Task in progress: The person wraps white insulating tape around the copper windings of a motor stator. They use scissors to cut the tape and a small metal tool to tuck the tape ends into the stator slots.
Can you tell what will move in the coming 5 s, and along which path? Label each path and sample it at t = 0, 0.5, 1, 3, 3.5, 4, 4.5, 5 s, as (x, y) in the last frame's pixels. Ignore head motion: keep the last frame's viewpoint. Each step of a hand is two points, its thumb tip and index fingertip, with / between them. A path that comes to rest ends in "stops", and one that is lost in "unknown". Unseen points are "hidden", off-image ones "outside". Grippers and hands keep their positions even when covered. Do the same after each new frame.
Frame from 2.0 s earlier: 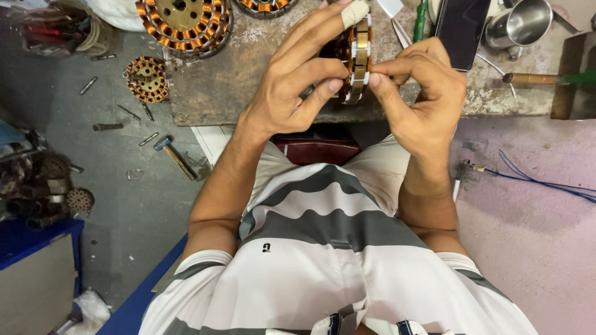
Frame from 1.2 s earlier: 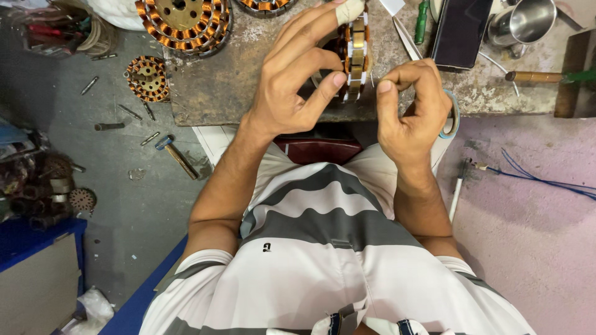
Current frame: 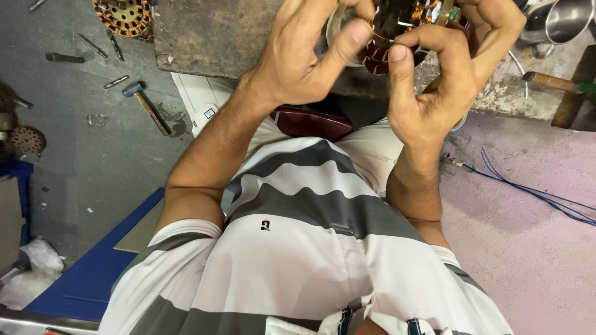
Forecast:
copper-wound motor stator: (399, 26) (398, 24) (399, 22) outside (418, 11) (413, 7) (427, 0) (434, 2)
left hand: (365, 30)/(366, 8) (362, 38)/(354, 41) (373, 36)/(363, 6) (408, 85)/outside (404, 83)/outside (392, 83)/outside (404, 47)/outside (409, 59)/(404, 21)
right hand: (388, 46)/(402, 43) (401, 32)/(415, 30) (400, 28)/(414, 24) unknown

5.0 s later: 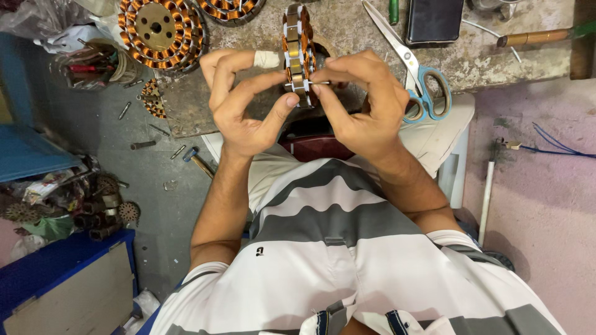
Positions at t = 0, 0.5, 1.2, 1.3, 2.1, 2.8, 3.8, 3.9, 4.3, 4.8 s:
thin white insulating sleeve: (318, 84) (286, 87) hidden hidden hidden (284, 84) (293, 83) (293, 84) (302, 83) (301, 85)
left hand: (301, 99)/(283, 76) (293, 96)/(280, 78) (303, 95)/(294, 75) (304, 98)/(294, 80) (310, 100)/(298, 90) (308, 98)/(279, 75) (288, 84)/(278, 78) (288, 86)/(277, 80) (290, 87)/(281, 83) (291, 87)/(280, 84)
right hand: (319, 81)/(336, 62) (308, 85)/(314, 76) (323, 93)/(329, 87) (322, 93)/(329, 87) (321, 92)/(329, 85) (324, 83)/(333, 86) (314, 89)/(319, 76) (323, 94)/(334, 59) (320, 84)/(328, 76) (322, 87)/(326, 81)

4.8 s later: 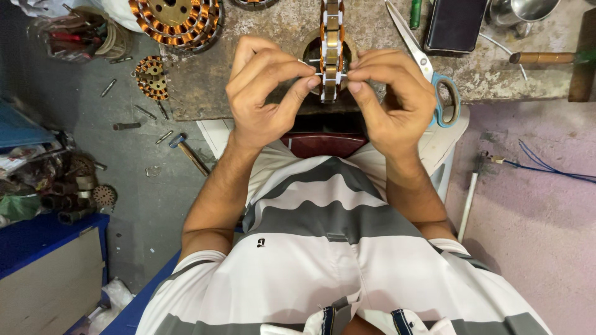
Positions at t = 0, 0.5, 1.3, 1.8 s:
thin white insulating sleeve: (330, 74) (314, 75) stops
left hand: (318, 76)/(309, 70) (318, 80)/(305, 67) (301, 93)/(297, 73) (299, 78)/(290, 77)
right hand: (349, 80)/(356, 73) (346, 73)/(323, 58) stops

